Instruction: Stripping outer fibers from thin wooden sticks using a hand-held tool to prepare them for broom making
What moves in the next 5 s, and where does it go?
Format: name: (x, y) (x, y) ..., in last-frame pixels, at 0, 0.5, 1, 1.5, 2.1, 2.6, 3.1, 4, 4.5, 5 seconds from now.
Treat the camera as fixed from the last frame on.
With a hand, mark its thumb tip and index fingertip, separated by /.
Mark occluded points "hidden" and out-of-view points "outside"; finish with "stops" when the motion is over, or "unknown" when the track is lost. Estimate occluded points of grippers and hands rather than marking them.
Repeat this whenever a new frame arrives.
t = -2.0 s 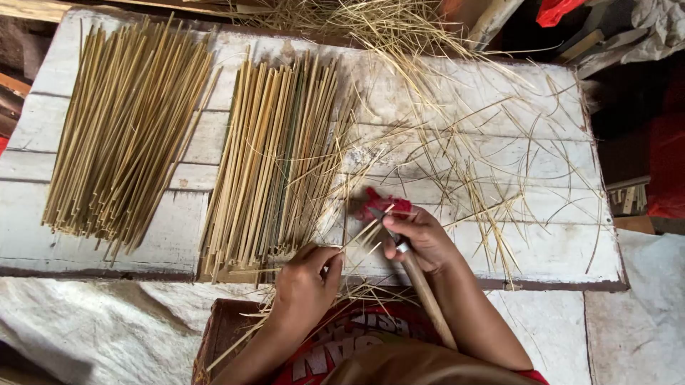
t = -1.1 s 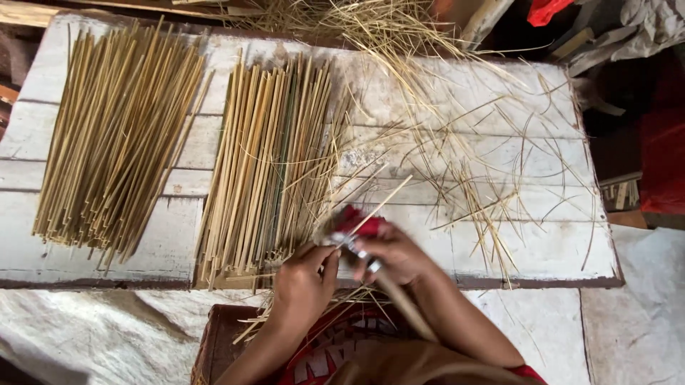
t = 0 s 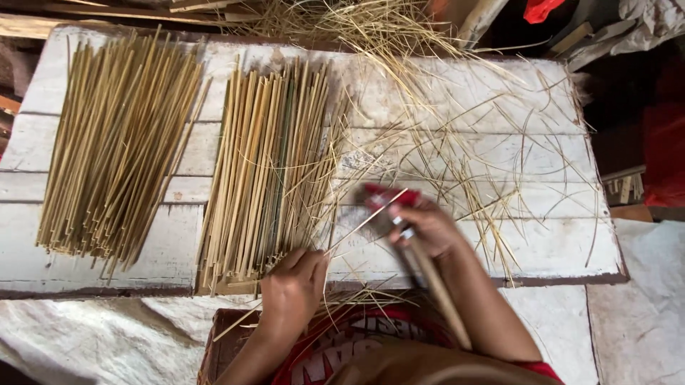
knife with long wooden handle: (430, 276) (469, 252) (457, 268) (430, 268) (413, 253) (414, 190) (297, 208) (405, 267) (437, 266) (411, 274)
thin wooden stick: (319, 259) (322, 177) (363, 212) (380, 209) (359, 189) hidden hidden hidden hidden hidden
thin wooden stick: hidden hidden hidden hidden hidden hidden hidden hidden (358, 211) (372, 184)
left hand: (320, 255)/(322, 258) (306, 198)/(317, 198) (314, 230)/(325, 218) (328, 265)/(329, 277) (302, 253)/(310, 254) (176, 263)/(179, 280) (129, 198)/(69, 186) (283, 217)/(280, 222) (308, 262)/(314, 253) (330, 243)/(333, 233)
right hand: (391, 212)/(372, 187) (460, 176)/(443, 165) (443, 195)/(431, 179) (391, 210)/(368, 185) (364, 193)/(344, 177) (381, 109)/(372, 97) (224, 154)/(213, 149) (370, 204)/(363, 202) (414, 192)/(393, 185) (354, 227)/(337, 221)

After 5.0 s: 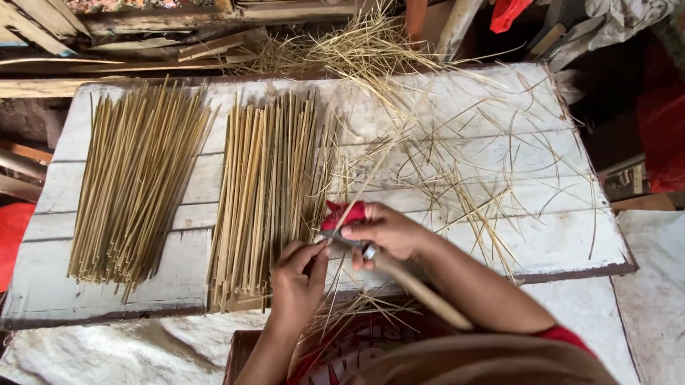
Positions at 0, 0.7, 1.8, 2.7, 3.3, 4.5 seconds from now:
knife with long wooden handle: (400, 276) (411, 263) (481, 210) (405, 274) (402, 272) (475, 220)
thin wooden stick: (359, 196) (361, 203) (371, 208) (369, 204) (362, 202) (357, 209)
left hand: (324, 254)/(326, 244) (311, 270)/(319, 265) (316, 284)/(319, 284) (322, 268)/(325, 266) (317, 269)/(320, 268) (312, 282)/(316, 279)
right hand: (343, 236)/(327, 232) (353, 210)/(340, 205) (460, 133)/(453, 118) (352, 226)/(336, 203) (350, 228)/(334, 201) (448, 130)/(441, 128)

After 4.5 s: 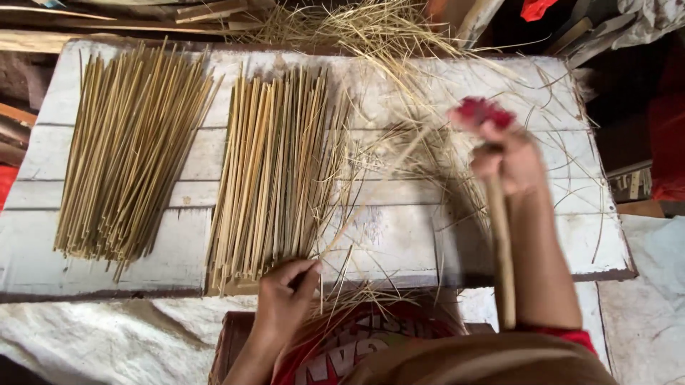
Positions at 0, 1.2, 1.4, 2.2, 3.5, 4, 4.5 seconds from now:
knife with long wooden handle: (499, 219) (429, 269) (422, 262) (461, 204) (386, 281) (382, 278) (376, 276)
thin wooden stick: (369, 198) (379, 202) (374, 207) (376, 180) (345, 221) (341, 225) (327, 233)
left hand: (319, 271)/(323, 269) (327, 258)/(327, 253) (323, 262)/(324, 254) (328, 256)/(327, 252) (321, 247)/(321, 247) (318, 246)/(317, 245) (315, 236)/(315, 239)
right hand: (480, 122)/(471, 119) (424, 184)/(373, 197) (372, 204)/(362, 190) (421, 125)/(408, 119) (341, 238)/(329, 229) (339, 234)/(326, 221) (334, 242)/(326, 236)

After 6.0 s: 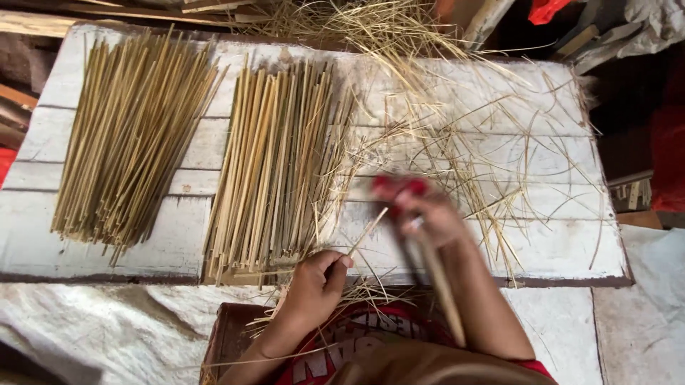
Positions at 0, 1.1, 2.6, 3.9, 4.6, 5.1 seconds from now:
knife with long wooden handle: (436, 269) (450, 275) (529, 253) (425, 283) (456, 257) (448, 272)
thin wooden stick: (316, 287) (323, 247) (448, 191) (364, 231) (373, 233) (372, 237)
bunch of fiber shavings: (394, 148) (394, 148) (353, 7) (353, 15) stops
left hand: (345, 263)/(354, 263) (353, 233)/(368, 222) (383, 17)/outside (342, 266)/(349, 258) (351, 264)/(355, 262) (351, 271)/(350, 258)
right hand: (398, 198)/(379, 192) (432, 208)/(412, 186) (544, 197)/(527, 187) (379, 229)/(364, 200) (423, 178)/(414, 179) (422, 206)/(419, 203)

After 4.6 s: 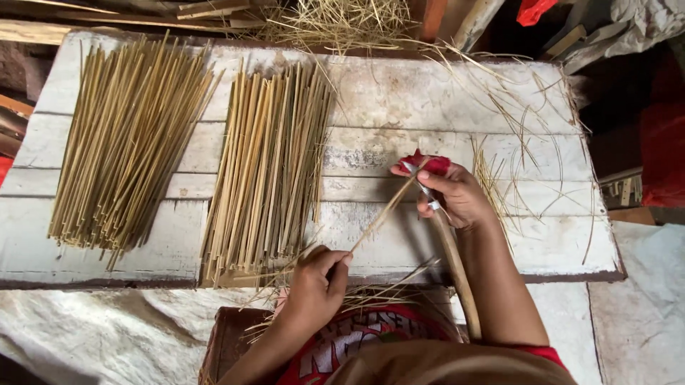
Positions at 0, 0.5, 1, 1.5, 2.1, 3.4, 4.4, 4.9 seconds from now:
knife with long wooden handle: (451, 252) (442, 268) (439, 254) (461, 246) (518, 255) (441, 270) (445, 227) (438, 220)
thin wooden stick: (369, 230) (368, 234) (374, 209) (364, 233) (330, 243) (353, 246) (338, 235) (328, 235)
left hand: (348, 261)/(351, 259) (347, 268)/(346, 255) (338, 258)/(343, 251) (333, 278)/(338, 274) (296, 293)/(300, 292) (329, 279)/(335, 274) (322, 262)/(326, 259) (311, 266)/(315, 265)
right hand: (417, 176)/(409, 177) (417, 203)/(414, 200) (399, 198)/(385, 188) (433, 174)/(417, 165) (515, 168)/(519, 170) (419, 205)/(398, 189) (405, 160)/(406, 148) (402, 144)/(387, 141)

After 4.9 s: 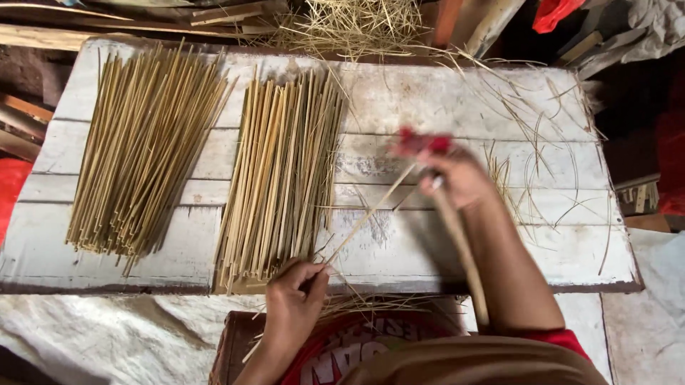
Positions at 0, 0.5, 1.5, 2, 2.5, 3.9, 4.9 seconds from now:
knife with long wooden handle: (455, 230) (447, 227) (478, 226) (477, 226) (435, 258) (431, 284) (441, 279)
thin wooden stick: (342, 243) (334, 247) (332, 258) (330, 261) (335, 257) (309, 283) (349, 291)
left hand: (325, 274)/(329, 273) (320, 268)/(319, 272) (317, 284)/(324, 277) (316, 276)/(323, 273) (326, 265)/(328, 260) (341, 259)/(341, 256) (371, 263)/(368, 268)
right hand: (419, 152)/(402, 149) (407, 158)/(396, 144) (458, 150)/(444, 137) (458, 152)/(436, 118) (397, 203)/(396, 198) (390, 225)/(383, 209) (427, 189)/(380, 194)

